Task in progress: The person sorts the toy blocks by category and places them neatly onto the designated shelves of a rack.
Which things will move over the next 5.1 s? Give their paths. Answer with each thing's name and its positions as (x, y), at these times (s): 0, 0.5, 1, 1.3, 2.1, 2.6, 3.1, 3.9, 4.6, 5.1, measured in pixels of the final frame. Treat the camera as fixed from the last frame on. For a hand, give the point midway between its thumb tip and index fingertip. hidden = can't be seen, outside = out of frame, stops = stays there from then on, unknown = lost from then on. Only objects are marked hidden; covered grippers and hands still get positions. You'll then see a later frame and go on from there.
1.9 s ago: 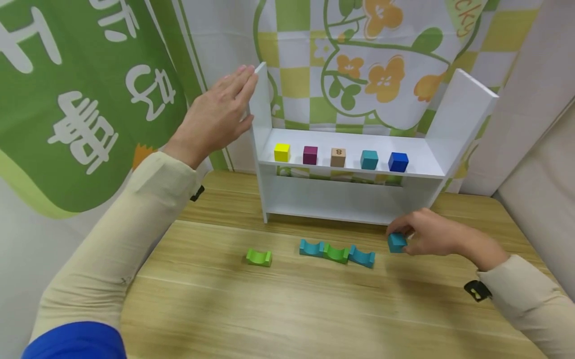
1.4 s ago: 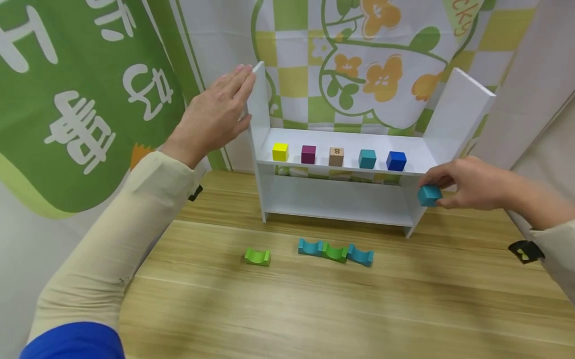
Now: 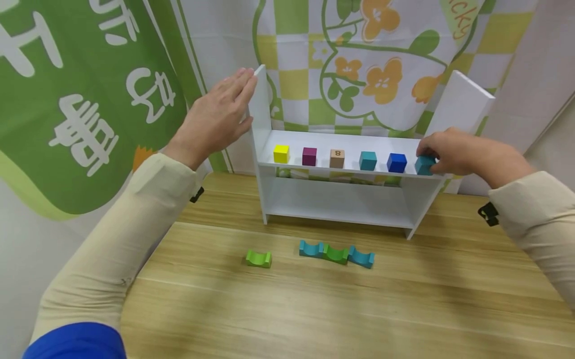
teal arch block: (361, 257) (361, 257) (361, 257) (361, 257) (361, 257) (361, 257) (360, 257) (359, 249) (326, 230) (295, 217)
right hand: (414, 166) (413, 165) (414, 160) (407, 176) (372, 237) (362, 253) (357, 261) (357, 248) (323, 230) (294, 217)

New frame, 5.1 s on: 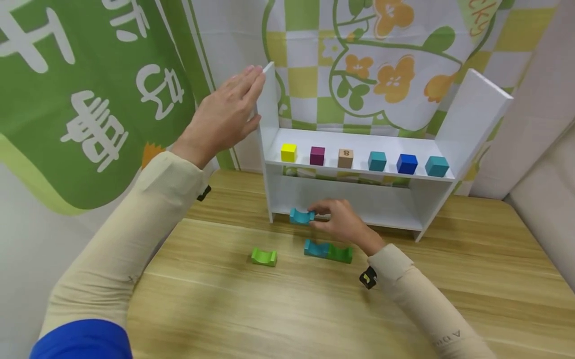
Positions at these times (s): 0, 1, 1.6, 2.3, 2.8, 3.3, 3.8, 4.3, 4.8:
teal arch block: (302, 216) (286, 205) stops
green arch block: (340, 254) (340, 254) (340, 254) (340, 254) (341, 254) (342, 248) (336, 217) (329, 210) (326, 210)
right hand: (300, 217) (285, 204) (297, 205) (333, 240) (339, 252) (340, 245) (334, 217) (328, 209) (325, 209)

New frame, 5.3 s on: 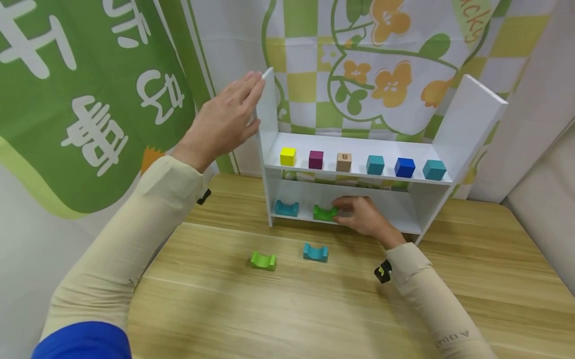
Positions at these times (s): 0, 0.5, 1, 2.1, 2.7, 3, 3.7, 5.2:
teal arch block: (315, 252) (315, 252) (315, 252) (317, 252) (336, 245) (347, 234) (360, 217) (359, 217)
right hand: (324, 212) (331, 216) (324, 238) (316, 251) (335, 243) (345, 234) (358, 217) (328, 223)

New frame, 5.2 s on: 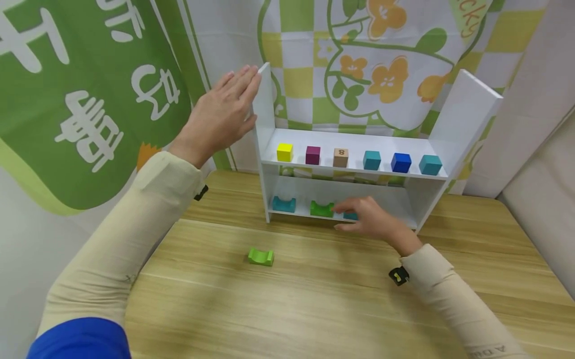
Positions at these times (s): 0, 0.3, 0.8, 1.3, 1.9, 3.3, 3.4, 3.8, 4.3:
lime green arch block: (261, 257) (261, 257) (261, 257) (260, 256) (290, 256) (395, 223) (395, 221) (391, 216) (390, 217)
right hand: (325, 219) (300, 231) (268, 248) (258, 256) (287, 253) (390, 224) (390, 221) (386, 216) (385, 215)

